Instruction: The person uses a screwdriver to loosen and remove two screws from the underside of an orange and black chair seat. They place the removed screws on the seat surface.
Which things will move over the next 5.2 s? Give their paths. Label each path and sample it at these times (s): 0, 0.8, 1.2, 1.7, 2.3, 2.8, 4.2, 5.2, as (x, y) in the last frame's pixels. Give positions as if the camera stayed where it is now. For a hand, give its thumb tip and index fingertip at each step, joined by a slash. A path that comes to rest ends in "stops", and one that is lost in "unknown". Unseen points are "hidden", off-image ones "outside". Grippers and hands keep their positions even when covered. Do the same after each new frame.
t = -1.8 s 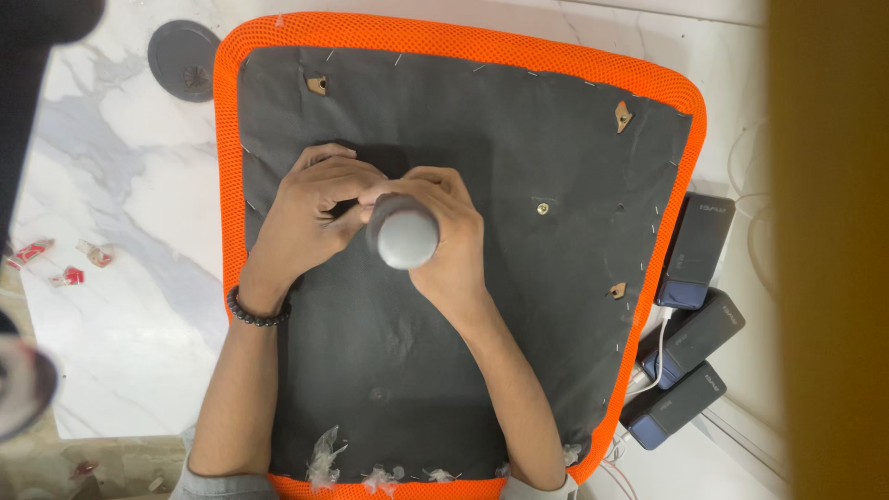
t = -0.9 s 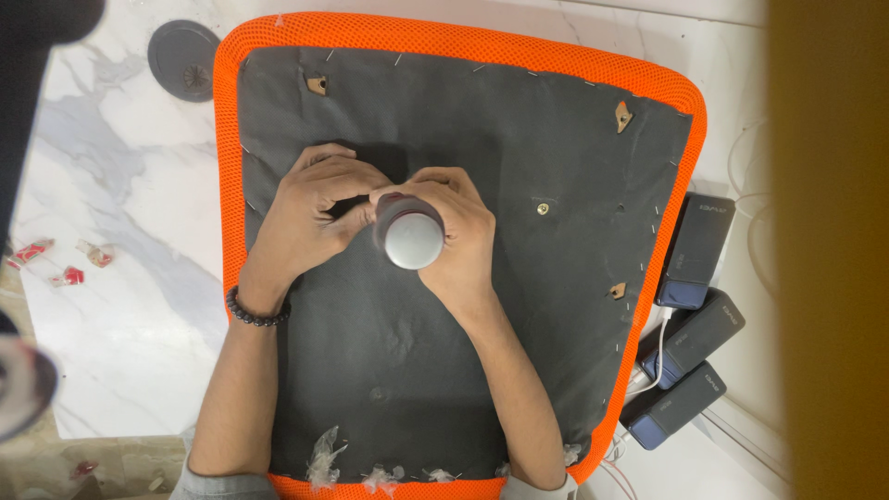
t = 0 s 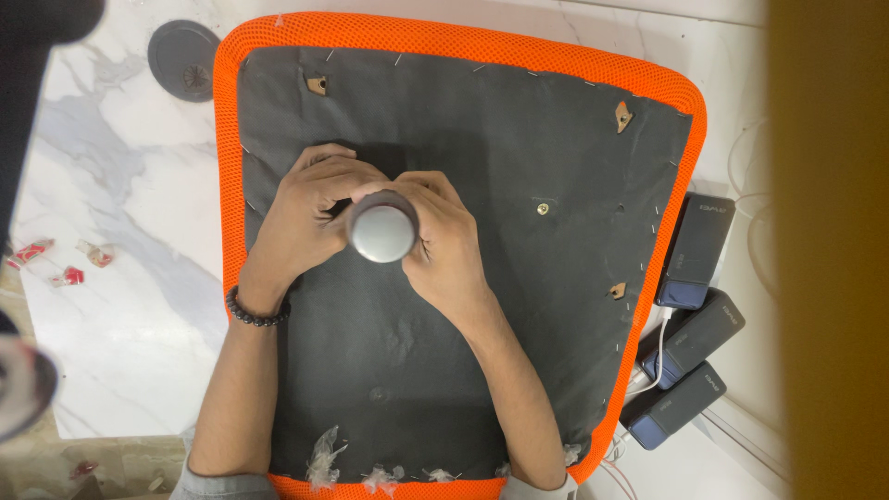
red and black screwdriver: (383, 222) (398, 235) (404, 225) (381, 224) (390, 228) (370, 233) (338, 211) (665, 102)
left hand: (386, 207)/(392, 194) (391, 211)/(389, 198) (390, 210)/(392, 196) (387, 207)/(392, 191) (391, 210)/(389, 197) (390, 214)/(390, 196) (372, 230)/(374, 191) (303, 118)/(204, 37)
right hand: (372, 212)/(370, 200) (372, 222)/(377, 210) (382, 208)/(388, 195) (376, 209)/(372, 200) (376, 208)/(380, 197) (380, 218)/(369, 198) (354, 200)/(375, 179) (646, 152)/(642, 166)

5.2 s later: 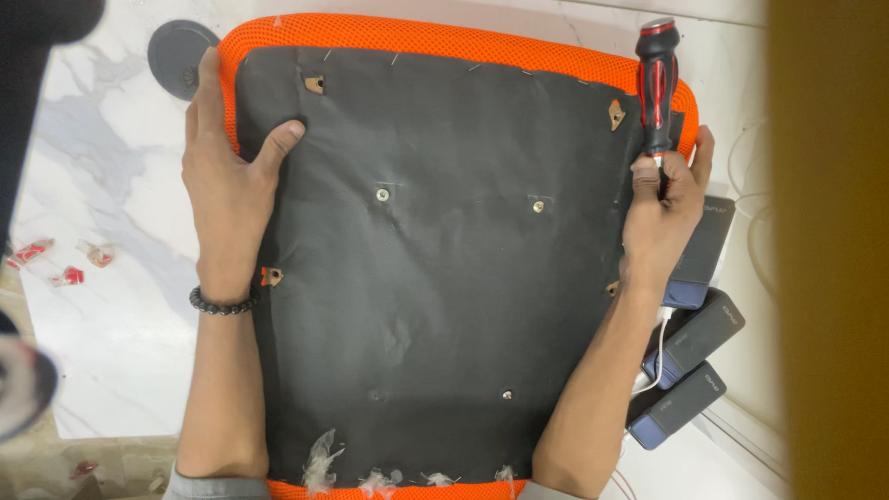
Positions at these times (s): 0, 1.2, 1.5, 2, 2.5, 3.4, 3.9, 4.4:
red and black screwdriver: (657, 111) (539, 165) (543, 177) (513, 217) (514, 196) (503, 182) (541, 196) (551, 205)
orange and black chair seat: (443, 260) (392, 251) stops
left hand: (304, 129)/(208, 52) (470, 197)/(481, 180) (471, 199)/(479, 180) (481, 212)/(496, 166) (486, 204)/(490, 181) (474, 195)/(488, 177) (498, 208)/(498, 172) (481, 202)/(494, 199)
right hand: (640, 160)/(637, 174) (497, 188)/(488, 190) (501, 186)/(492, 197) (488, 210)/(485, 206) (502, 216)/(500, 182) (484, 212)/(484, 196) (502, 195)/(505, 191) (501, 217)/(493, 199)

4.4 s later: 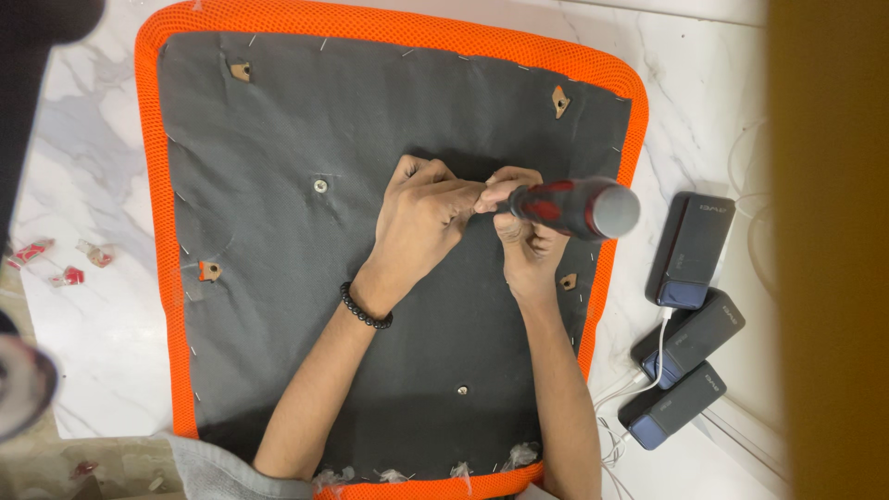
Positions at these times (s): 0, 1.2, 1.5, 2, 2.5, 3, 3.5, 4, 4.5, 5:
red and black screwdriver: (547, 204) (549, 235) (552, 231) (548, 192) (528, 230) (544, 221) (552, 212) (556, 204) (570, 209) (568, 200)
left hand: (476, 201)/(489, 197) (476, 202)/(493, 205) (471, 206)/(489, 209) (478, 202)/(491, 202) (472, 207)/(468, 217) (497, 204)/(487, 192) stops
right hand: (497, 216)/(489, 198) (519, 232)/(511, 207) (521, 221)/(515, 213) (514, 216)/(527, 180) (514, 219)/(500, 192) (488, 209)/(504, 197) (488, 215)/(491, 201) (496, 208)/(502, 195) (494, 207)/(493, 198) (493, 206)/(501, 198)

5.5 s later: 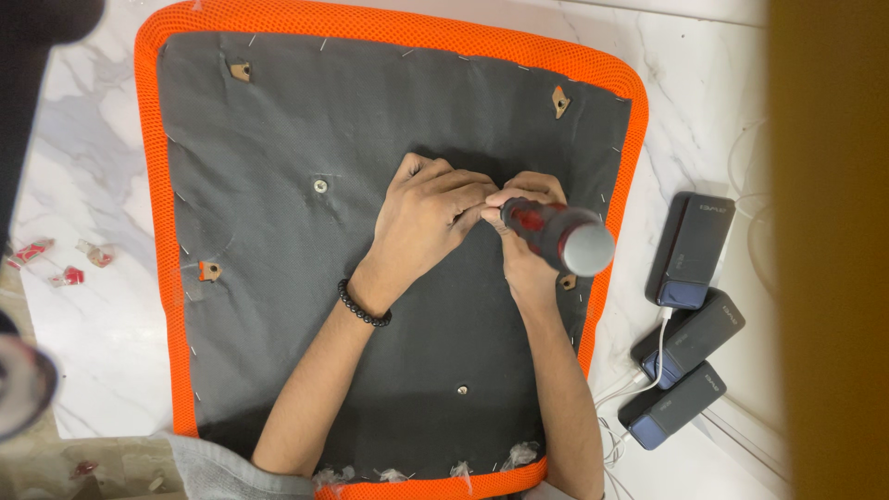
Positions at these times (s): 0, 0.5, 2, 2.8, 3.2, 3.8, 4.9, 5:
red and black screwdriver: (538, 225) (549, 223) (455, 227) (553, 211) (563, 228) (574, 221) (591, 232) (582, 222)
right hand: (476, 212)/(492, 200) (482, 212)/(493, 200) (476, 210)/(486, 195) (490, 207)/(493, 195) (500, 203)/(498, 200) stops

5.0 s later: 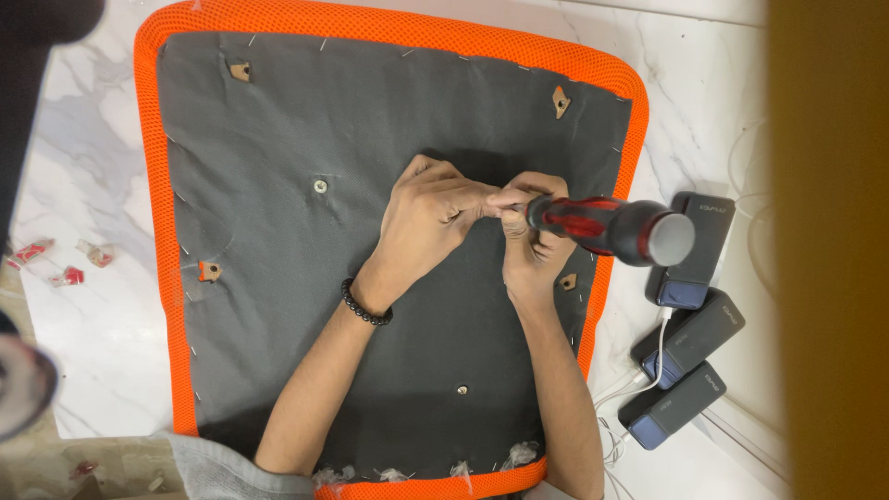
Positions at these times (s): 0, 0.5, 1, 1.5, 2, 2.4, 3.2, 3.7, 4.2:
red and black screwdriver: (581, 222) (588, 232) (559, 246) (517, 252) (536, 259) (577, 232) (564, 233) (571, 246) (551, 214)
right hand: (499, 208)/(496, 202) (502, 206)/(495, 202) (493, 203)/(492, 207) (477, 220)/(486, 209) (477, 216)/(493, 209) (499, 211)/(493, 203) (493, 212)/(498, 199) (502, 202)/(495, 205) (492, 203)/(504, 198)

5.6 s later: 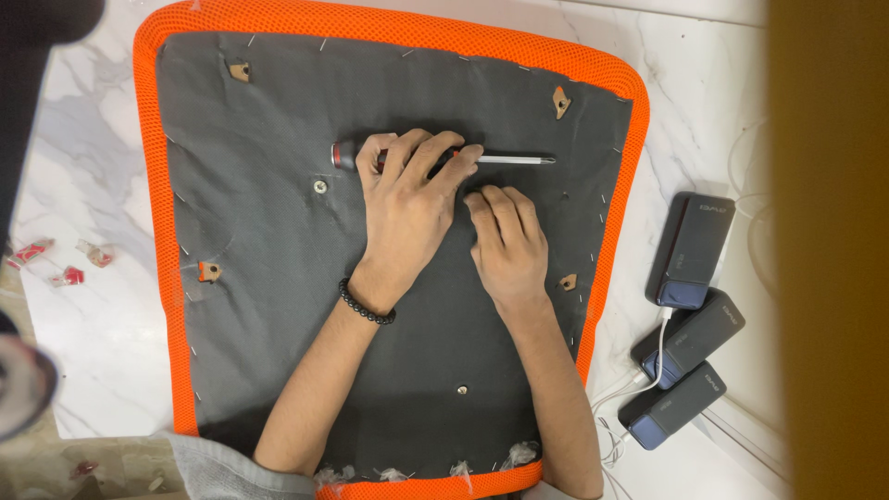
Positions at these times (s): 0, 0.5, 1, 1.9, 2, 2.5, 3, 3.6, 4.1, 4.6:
red and black screwdriver: (431, 157) (431, 157) (426, 159) (429, 158) (431, 154) (505, 145) (434, 197) (425, 215) (401, 225) (417, 222)
orange and black chair seat: (388, 250) (388, 250) (388, 250) (387, 245) (386, 245) (454, 256) stops
left hand: (463, 166)/(475, 148) (465, 166)/(475, 148) (468, 162)/(463, 141) (228, 114)/(132, 47) (231, 110)/(122, 46) (320, 117)/(210, 64) (383, 150)/(378, 135) (384, 200)/(390, 183) (380, 201)/(394, 196) (394, 202)/(391, 190)
right hand: (483, 206)/(471, 197) (462, 197)/(472, 191) (462, 208)/(462, 196) (482, 177)/(480, 168) (485, 172)/(482, 163) (556, 164)/(553, 155) (469, 195)/(458, 181) (414, 212)/(411, 214) (375, 216)/(385, 183) (402, 220)/(384, 204)

